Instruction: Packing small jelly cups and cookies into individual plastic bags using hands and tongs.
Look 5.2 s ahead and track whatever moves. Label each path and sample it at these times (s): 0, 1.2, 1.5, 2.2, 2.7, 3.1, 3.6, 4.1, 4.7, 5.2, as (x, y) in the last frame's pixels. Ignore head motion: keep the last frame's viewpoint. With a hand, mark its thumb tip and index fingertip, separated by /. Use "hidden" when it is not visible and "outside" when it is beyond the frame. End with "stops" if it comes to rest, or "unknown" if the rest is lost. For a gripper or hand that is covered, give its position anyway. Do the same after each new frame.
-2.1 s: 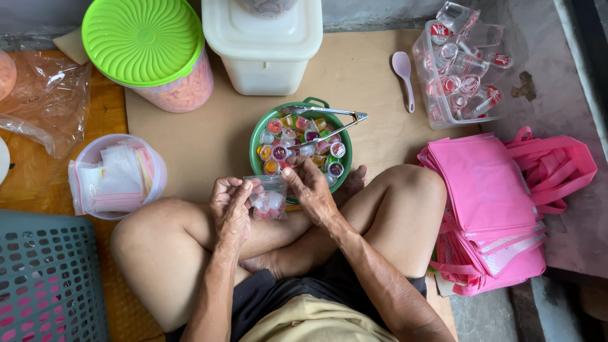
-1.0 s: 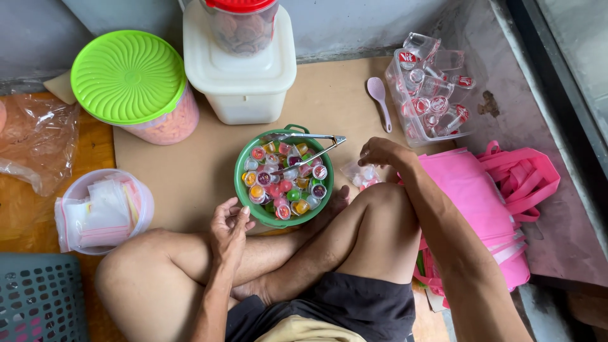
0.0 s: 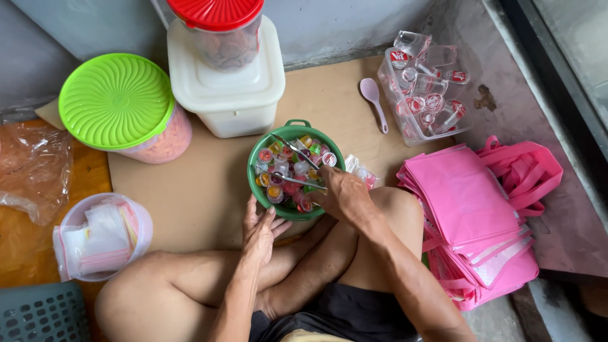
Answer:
green basket of jelly cups: (295, 172) (334, 93) stops
metal tongs: (302, 168) (338, 89) (338, 89) (338, 89) (338, 89) (338, 89) (338, 89) (338, 89) (332, 89) (338, 84)
clear round cookie container: (226, 38) (230, 32) (219, 51) (271, 219) (260, 228) (270, 230) (270, 223) (270, 216) stops
red ribbed round lid: (216, 7) outside (212, 19) (269, 203) (259, 209) (270, 217) (252, 174) (242, 63) (238, 58) (238, 58)
left hand: (272, 207)/(255, 188) outside (179, 12)/(175, 16) (242, 235)/(243, 226) (274, 256)/(219, 205) (283, 263)/(230, 209) (282, 263)/(218, 211) (250, 238)/(203, 199) (124, 226)/(117, 228) (65, 232)/(67, 232)
right hand: (308, 195)/(322, 178) (325, 142)/(324, 147) (319, 141)/(319, 145) (280, 202)/(277, 180) (282, 206)/(297, 207) (283, 220)/(285, 189) (270, 178)/(271, 175) (259, 109)/(248, 89) (349, 106)/(350, 100) (339, 97)/(350, 90)

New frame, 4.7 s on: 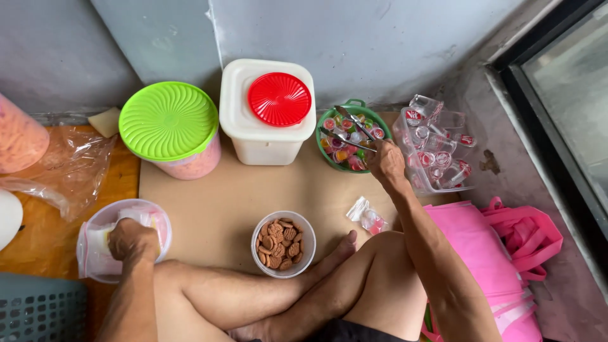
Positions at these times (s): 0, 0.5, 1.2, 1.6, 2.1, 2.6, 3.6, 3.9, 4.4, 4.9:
metal tongs: (353, 136) (359, 132) (366, 151) (356, 153) (360, 156) (352, 161) (300, 221) (296, 226) (279, 243) (282, 236)
small clear zip bag for cookies: hidden (101, 228) (105, 225) (89, 235) (112, 234) (123, 226) (254, 253) (250, 253) (253, 251) (273, 234)
left hand: (143, 233)/(136, 234) (92, 230)/(93, 231) (109, 228)/(104, 233) (93, 234)/(93, 241) (114, 234)/(101, 229) (115, 229)/(112, 225) (274, 252)/(255, 228) (255, 247)/(251, 247) (261, 245)/(250, 244) (277, 255)/(248, 234)
right hand: (368, 152)/(369, 147) (360, 143)/(370, 138) (364, 169)/(358, 171) (359, 171)/(349, 158) (368, 166)/(344, 161) (349, 168)/(339, 181) (272, 254)/(287, 242) (270, 254)/(280, 244) (273, 260)/(282, 246) (279, 253)/(291, 234)

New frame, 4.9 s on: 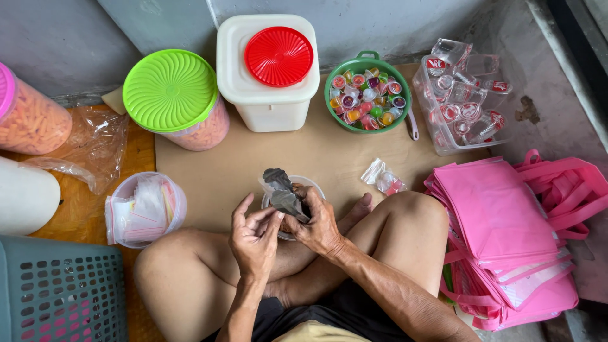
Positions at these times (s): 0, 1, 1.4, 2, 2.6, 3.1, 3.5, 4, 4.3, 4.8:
metal tongs: (287, 197) (319, 176) (300, 181) (291, 184) (309, 207) (297, 219) (290, 217) (262, 220) (255, 219) (306, 212)
small clear zip bag for cookies: (275, 195) (286, 199) (256, 214) (248, 213) (217, 206) (219, 208) (219, 208) (231, 209) stops
left hand: (280, 215)/(251, 195) (261, 213)/(270, 219) (268, 196)/(272, 197) (255, 199)/(260, 198) (219, 191)/(223, 190) (215, 191)/(221, 192) (217, 192)/(221, 193) (220, 189)/(232, 193) (222, 188)/(234, 193) (216, 188)/(228, 190)
right hand: (282, 213)/(293, 194) (295, 195)/(307, 197) (280, 211)/(286, 202) (279, 212)/(291, 197) (313, 225)/(323, 209) (293, 232)/(315, 224) (290, 224)/(304, 219) (280, 224)/(275, 213) (267, 230)/(261, 215) (309, 226)/(321, 213)

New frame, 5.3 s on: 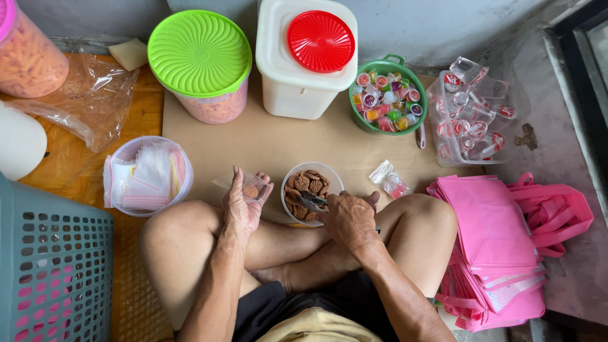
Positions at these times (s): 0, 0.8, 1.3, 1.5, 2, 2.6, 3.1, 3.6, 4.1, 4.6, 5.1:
metal tongs: (318, 203) (282, 201) (333, 196) (331, 197) (321, 199) (289, 208) (298, 199) (285, 177) (299, 175) (311, 178) (315, 175)
small clear zip bag for cookies: (246, 188) (250, 188) (247, 183) (245, 185) (244, 187) (250, 189) (250, 189) (256, 195) (265, 199) (271, 199) (263, 196)
round brown cookie: (251, 191) (251, 189) (253, 186) (251, 188) (250, 190) (253, 190) (252, 189) (258, 192) (255, 189) (267, 188) (259, 184)
left hand: (237, 165)/(247, 170) (240, 168)/(251, 171) (245, 172)/(249, 169) (238, 170)/(248, 170) (230, 168)/(248, 172) (235, 169)/(258, 175) (231, 169)/(255, 175) (241, 181)/(265, 183) (248, 182)/(264, 176) (260, 185)/(268, 171) (254, 182)/(259, 171)
right hand: (317, 215)/(332, 205) (297, 214)/(292, 197) (332, 215)/(349, 205) (322, 207)/(348, 207) (319, 212)/(338, 205) (304, 211)/(303, 204) (299, 215)/(308, 198) (272, 195)/(279, 190) (281, 200)/(288, 198) (293, 198)/(300, 196) (301, 197)/(314, 188)

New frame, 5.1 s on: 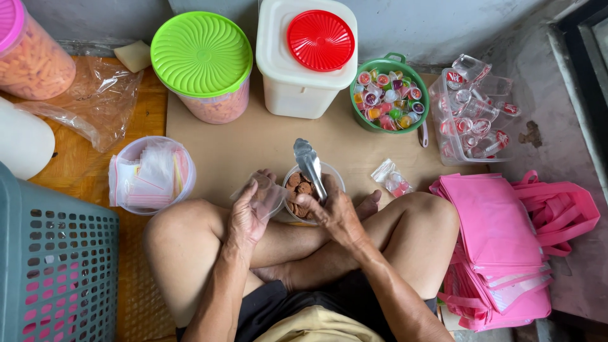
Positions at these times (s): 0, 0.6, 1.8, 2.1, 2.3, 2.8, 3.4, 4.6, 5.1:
metal tongs: (313, 174) (327, 214) (321, 200) (309, 220) (297, 218) (311, 222) (336, 200) (386, 78) (397, 98)
round brown cookie: (259, 183) (253, 189) (247, 190) (244, 190) (245, 188) (250, 190) stops
round brown cookie: hidden hidden hidden (282, 205) (269, 205) (258, 204) stops
left hand: (254, 182)/(259, 171) (246, 179)/(253, 174) (230, 172)/(246, 185) (225, 174)/(246, 181) (225, 174)/(248, 173) stops
right hand: (299, 195)/(313, 186) (330, 220)/(330, 205) (323, 207)/(330, 203) (315, 231)/(311, 227) (297, 226)/(299, 223) (312, 235)/(318, 223) (337, 222)/(348, 201) (377, 93)/(398, 65) (353, 48)/(349, 58)

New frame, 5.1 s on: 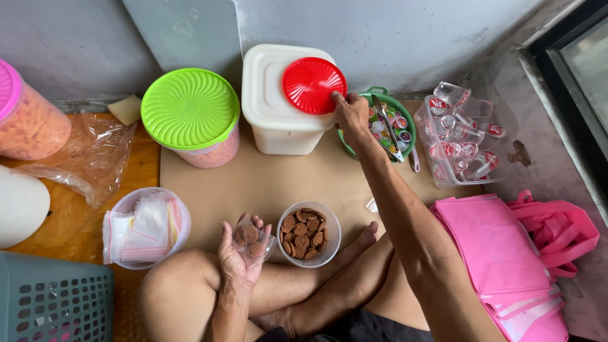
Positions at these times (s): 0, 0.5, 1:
red ribbed round lid: (314, 85) (323, 210) (310, 239)
right hand: (334, 92)/(332, 100) (336, 237)/(327, 226) (315, 269)/(306, 263)

